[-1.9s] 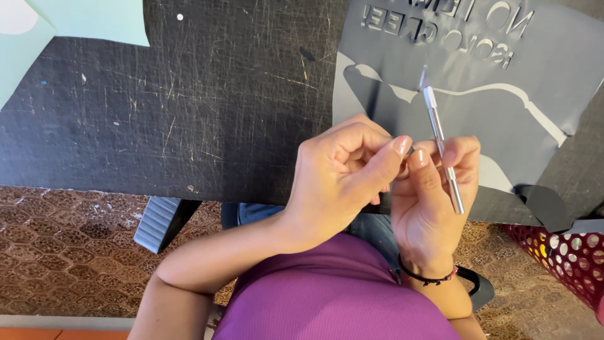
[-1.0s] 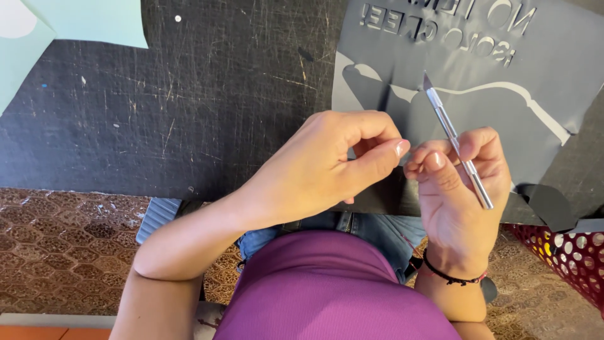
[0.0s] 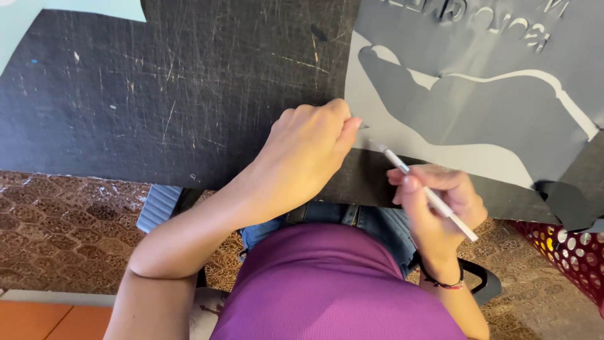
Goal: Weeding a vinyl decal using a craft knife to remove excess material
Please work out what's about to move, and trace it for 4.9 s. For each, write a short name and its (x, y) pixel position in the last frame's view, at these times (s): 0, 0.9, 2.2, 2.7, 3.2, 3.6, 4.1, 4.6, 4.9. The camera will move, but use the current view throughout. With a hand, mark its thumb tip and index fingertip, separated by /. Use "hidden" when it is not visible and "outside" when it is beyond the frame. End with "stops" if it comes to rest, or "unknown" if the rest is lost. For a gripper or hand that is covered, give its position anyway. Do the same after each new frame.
silver craft knife: (425, 191) (414, 175) (417, 185) (412, 182) (408, 178) (411, 176) (410, 178) (429, 187) (407, 192)
left hand: (355, 123)/(334, 139) (353, 122)/(329, 139) (343, 120)/(321, 133) (342, 118)/(319, 134) (343, 119)/(325, 134) (340, 126)/(328, 133) (331, 124)/(340, 129) (334, 111)/(336, 111) (348, 149)/(344, 125)
right hand: (409, 174)/(417, 177) (392, 160)/(407, 173) (402, 168)/(418, 182) (399, 164)/(415, 181) (391, 162)/(408, 179) (391, 161)/(408, 178) (391, 163)/(408, 180) (413, 171)/(426, 183) (396, 178)/(404, 184)

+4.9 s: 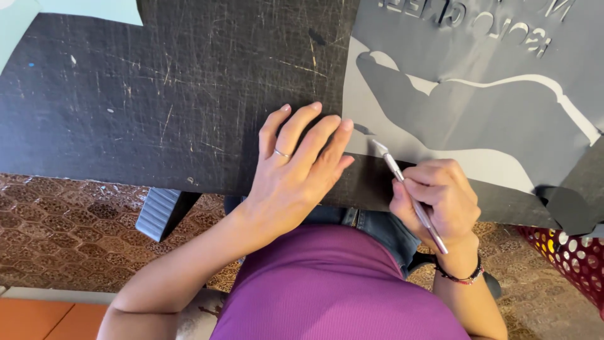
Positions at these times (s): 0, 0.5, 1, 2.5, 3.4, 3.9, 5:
silver craft knife: (410, 195) (478, 90) (476, 80) (486, 20) (493, 18) (494, 26) (504, 26)
small dark vinyl sliver: (361, 128) (362, 130) (373, 118) (396, 66) (394, 67) (394, 68) (384, 65)
left hand: (350, 150)/(346, 126) (378, 175)/(358, 131) (391, 167)/(378, 116) (386, 107)/(385, 57) (390, 105)/(386, 59) (390, 107)/(385, 54) (365, 95)/(363, 55)
right hand: (399, 180)/(407, 186) (454, 79)/(447, 100) (448, 65)/(441, 89) outside/(469, 29) outside/(471, 30) (457, 3)/(469, 42) (477, 2)/(496, 32)

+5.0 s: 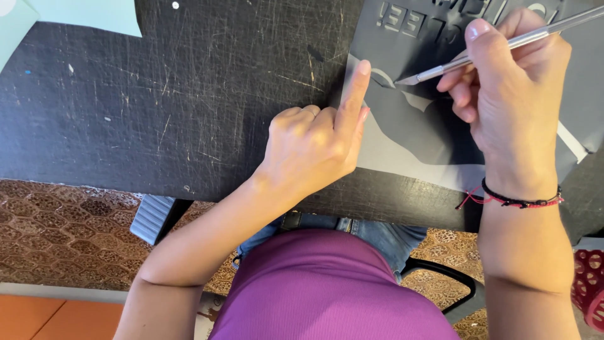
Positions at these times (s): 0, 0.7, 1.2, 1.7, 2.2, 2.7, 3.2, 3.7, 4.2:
silver craft knife: (498, 48) (488, 50) (493, 47) (494, 46) (494, 44) (495, 44) (499, 44) (499, 41) (524, 39)
small dark vinyl sliver: (381, 80) (383, 81) (381, 77) (387, 80) (386, 78) (390, 78) (391, 77) (394, 76) hidden
left hand: (362, 107)/(362, 70) (362, 119)/(365, 91) (363, 119)/(366, 91) (378, 111)/(378, 73) (379, 111)/(378, 72) (383, 111)/(381, 71) (387, 110)/(383, 70) stops
right hand: (474, 23)/(491, 54) (452, 27)/(466, 60) (462, 23)/(481, 55) (461, 23)/(477, 60) (461, 20)/(474, 60) (462, 20)/(476, 56) (464, 21)/(478, 57) (464, 20)/(479, 55) (548, 11)/(542, 31)

